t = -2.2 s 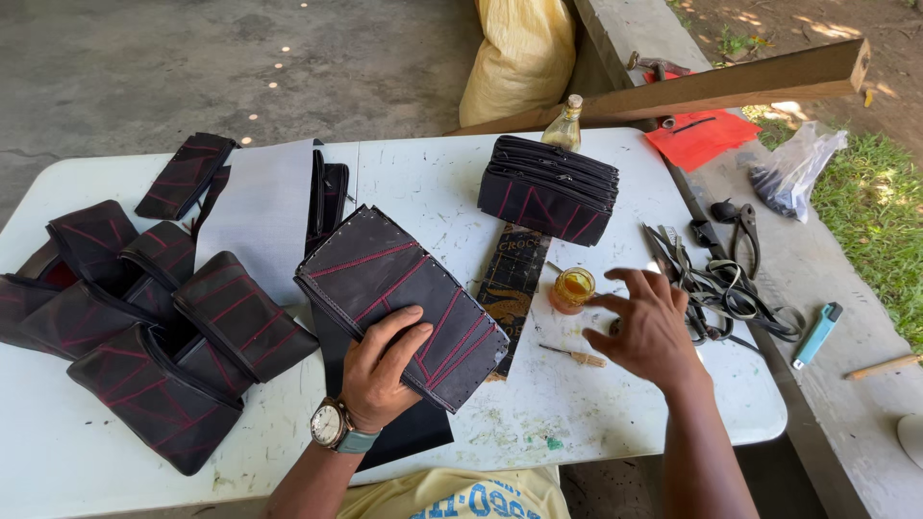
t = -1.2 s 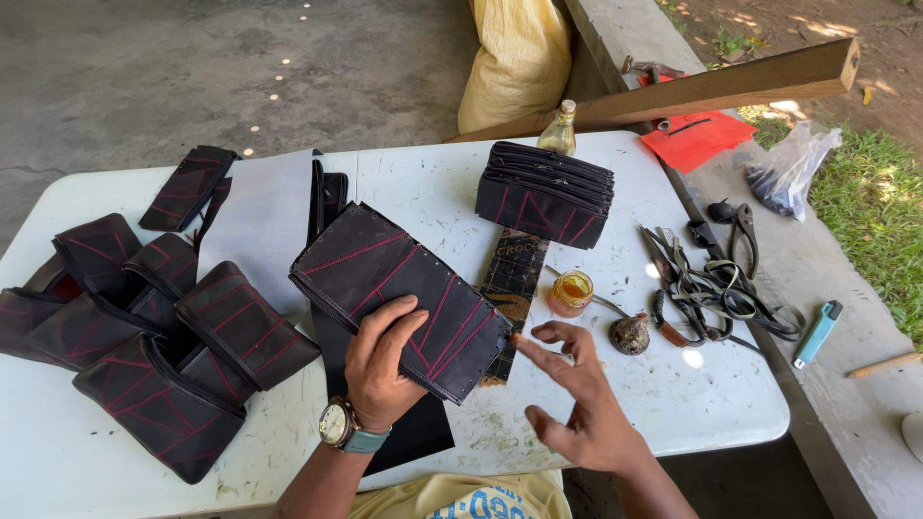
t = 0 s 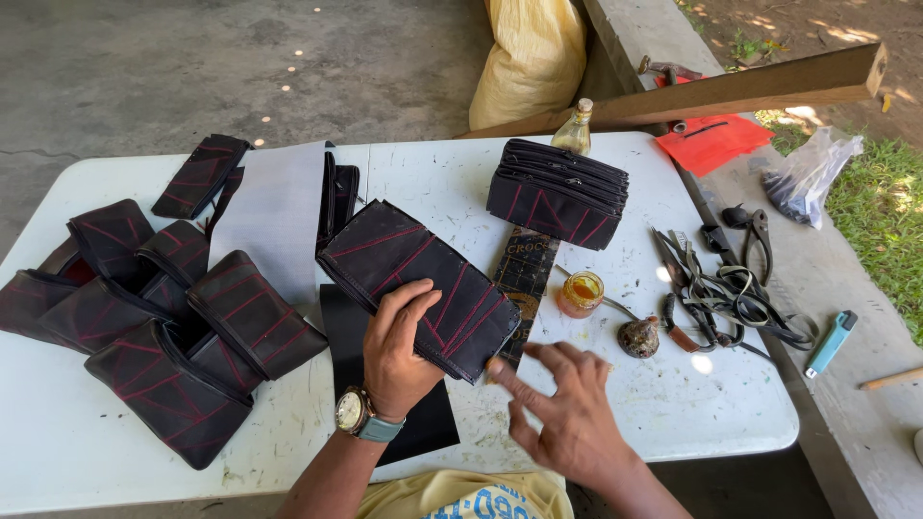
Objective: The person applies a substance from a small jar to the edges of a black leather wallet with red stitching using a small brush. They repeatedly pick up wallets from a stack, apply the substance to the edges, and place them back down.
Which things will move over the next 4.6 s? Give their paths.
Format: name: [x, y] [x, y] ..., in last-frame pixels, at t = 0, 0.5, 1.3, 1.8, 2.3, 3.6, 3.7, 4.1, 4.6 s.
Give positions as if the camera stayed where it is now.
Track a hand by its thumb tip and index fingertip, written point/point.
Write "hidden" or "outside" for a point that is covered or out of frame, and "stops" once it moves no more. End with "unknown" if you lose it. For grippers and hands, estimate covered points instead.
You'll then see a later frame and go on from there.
black wallet with red stitching: [420, 290] [424, 288] [423, 294] [394, 311] [427, 384] [455, 405] [456, 405] [448, 403] [452, 392]
left hand: [465, 333]/[435, 289] [471, 337]/[442, 289] [445, 329]/[435, 296] [390, 305]/[376, 309] [436, 359]/[455, 312] [471, 380]/[496, 338] [470, 380]/[498, 339] [462, 373]/[485, 328] [461, 356]/[474, 318]
right hand: [515, 406]/[490, 365] [492, 437]/[474, 403] [589, 323]/[592, 289] [584, 318]/[585, 291] [597, 341]/[597, 314] [580, 381]/[554, 342] [571, 382]/[544, 341] [571, 383]/[546, 344] [564, 385]/[547, 340]

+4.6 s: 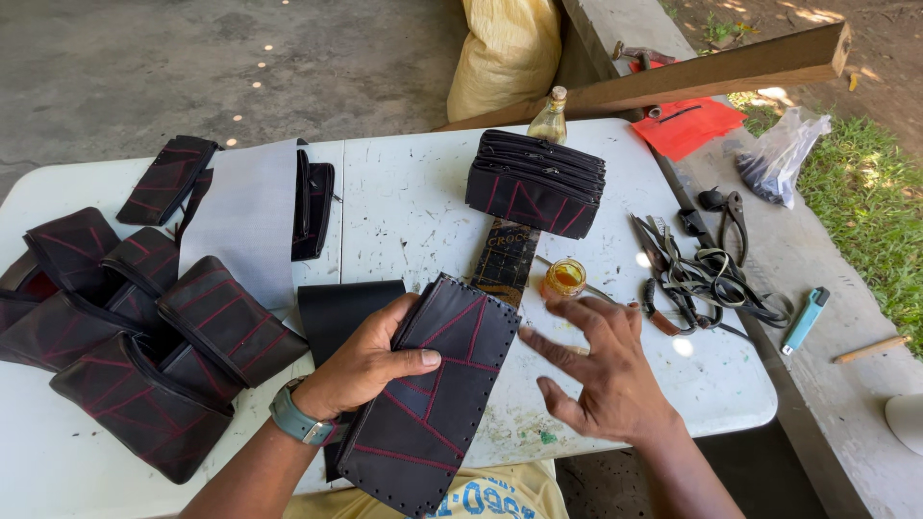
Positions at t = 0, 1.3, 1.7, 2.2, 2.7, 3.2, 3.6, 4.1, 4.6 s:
black wallet with red stitching: [430, 394] [438, 380] [426, 352] [431, 348] [444, 338] [419, 311] [401, 300] [391, 297] [390, 294]
left hand: [437, 357]/[450, 317] [439, 345]/[446, 302] [426, 371]/[428, 328] [435, 368]/[428, 331] [449, 359]/[441, 319] [431, 334]/[423, 303] [413, 325]/[401, 295] [415, 327]/[411, 310] [412, 323]/[405, 305]
right hand: [543, 381]/[525, 336] [521, 402]/[502, 343] [570, 296]/[567, 274] [560, 293]/[570, 274] [521, 359]/[485, 290] [517, 380]/[490, 310] [520, 383]/[495, 324] [571, 294]/[570, 276] [573, 291]/[571, 277]

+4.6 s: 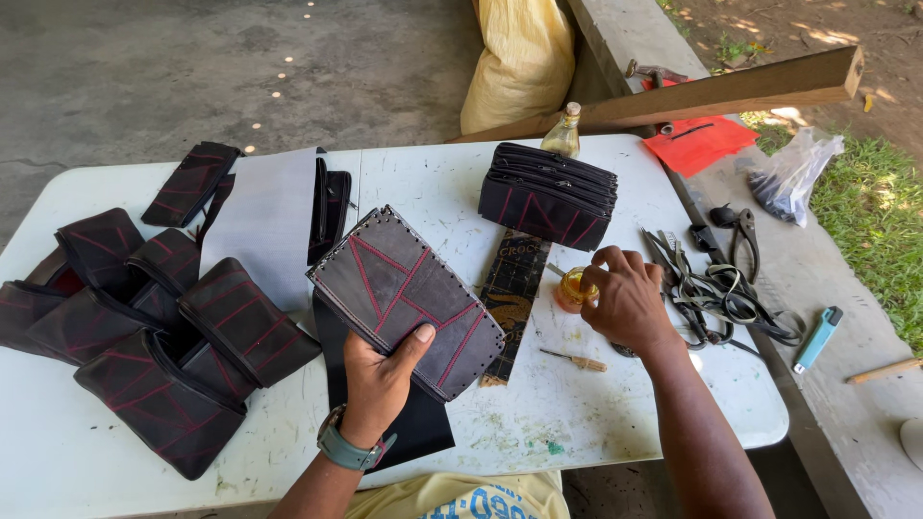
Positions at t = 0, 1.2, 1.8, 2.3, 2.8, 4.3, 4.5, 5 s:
black wallet with red stitching: [407, 301] [461, 333] [448, 324] [440, 314] [418, 300] [415, 293] [414, 291] [411, 286]
left hand: [427, 330]/[420, 313] [464, 356]/[460, 316] [455, 346]/[451, 315] [449, 339]/[442, 308] [431, 326]/[420, 300] [428, 312]/[406, 279] stops
right hand: [585, 304]/[584, 290] [563, 383]/[528, 334] [546, 386]/[527, 320] [543, 386]/[516, 334] [538, 399]/[527, 347] [489, 421]/[491, 360] [487, 425]/[478, 370] [519, 388]/[522, 348]

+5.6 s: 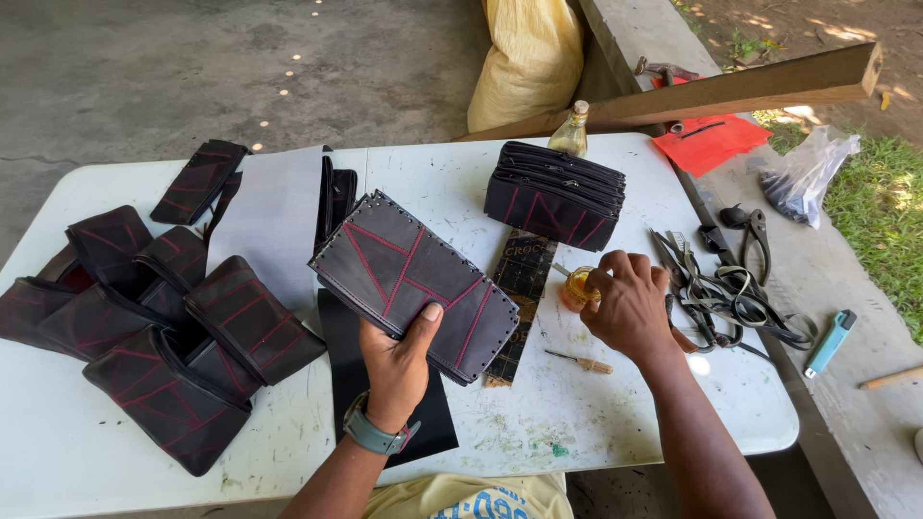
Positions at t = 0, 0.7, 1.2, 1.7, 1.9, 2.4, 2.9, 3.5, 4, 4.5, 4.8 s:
black wallet with red stitching: [414, 285] [413, 284] [409, 282] [433, 293] [436, 293] [458, 320] [460, 324] [468, 343] [470, 348] [463, 338] [463, 350]
left hand: [433, 309]/[415, 283] [432, 305]/[406, 272] [428, 301]/[398, 269] [433, 297]/[426, 272] [431, 295]/[441, 283] [461, 339]/[460, 304] [457, 341]/[454, 298] [466, 355]/[459, 296] [466, 359]/[459, 298] [459, 351]/[454, 300] [457, 356]/[461, 308]
right hand: [590, 304]/[593, 286] [531, 373]/[517, 318] [518, 394]/[491, 353] [497, 394]/[479, 358] [495, 393]/[467, 364] [554, 380]/[543, 342] [559, 386]/[530, 357] [557, 364]/[523, 334] [556, 338]/[521, 305] [558, 404]/[548, 373] [529, 397]/[511, 373]

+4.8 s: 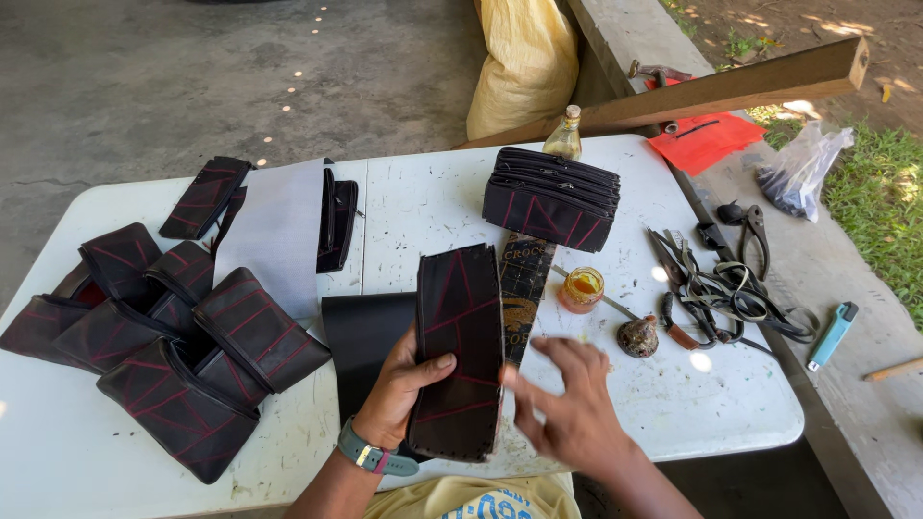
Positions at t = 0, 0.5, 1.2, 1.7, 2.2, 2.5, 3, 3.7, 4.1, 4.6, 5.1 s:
black wallet with red stitching: [457, 353] [397, 328] [464, 256] [551, 225] [554, 229] [552, 227] [550, 233] [537, 230] stops
small wooden-handled brush: [579, 360] [579, 360] [579, 360] [579, 360] [579, 360] [579, 360] [579, 360] [579, 360] [579, 360] [579, 360] [619, 288]
left hand: [452, 360]/[455, 312] [404, 351]/[415, 347] [439, 265]/[433, 257] [537, 213]/[535, 208] [547, 218]/[546, 212] [546, 216]/[553, 192] [536, 211]/[541, 211] [574, 280]/[584, 249] [527, 406]/[544, 376] [354, 267]/[339, 265] [343, 257]/[348, 242]
right hand: [524, 398]/[504, 375] [584, 354]/[602, 294] [564, 302]/[611, 230] [624, 315]/[707, 254] [649, 323]/[724, 272] [643, 326]/[700, 278] [625, 324]/[666, 277] [641, 326]/[675, 284] [601, 344]/[625, 297] [588, 370]/[579, 324] [626, 295]/[648, 256]

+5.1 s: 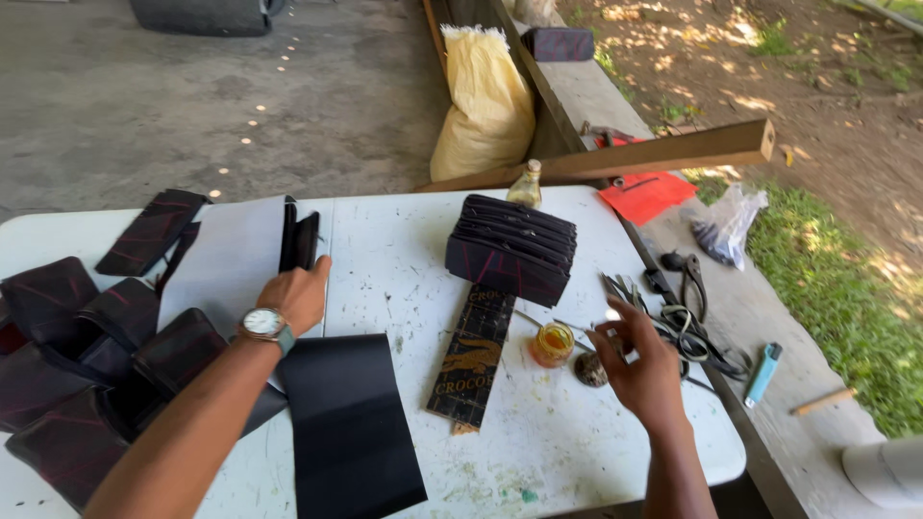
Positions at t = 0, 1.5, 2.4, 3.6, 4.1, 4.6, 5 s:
black wallet with red stitching: [306, 245] [421, 412] [428, 445] [415, 433] [416, 446] [416, 456] [415, 454]
small wooden-handled brush: [588, 332] [598, 325] [519, 396] [533, 430] [539, 404] [496, 409] [496, 402]
left hand: [306, 293]/[312, 277] [413, 361]/[420, 330] [434, 408]/[443, 377] [424, 424]/[431, 401] [421, 416]/[421, 392] [422, 420]/[422, 397] [414, 430]/[422, 402]
right hand: [594, 338]/[615, 301] [614, 344]/[650, 296] [542, 406]/[587, 361] [562, 414]/[558, 359] [564, 403]/[573, 350] [516, 417]/[533, 355] [519, 401]/[520, 347]

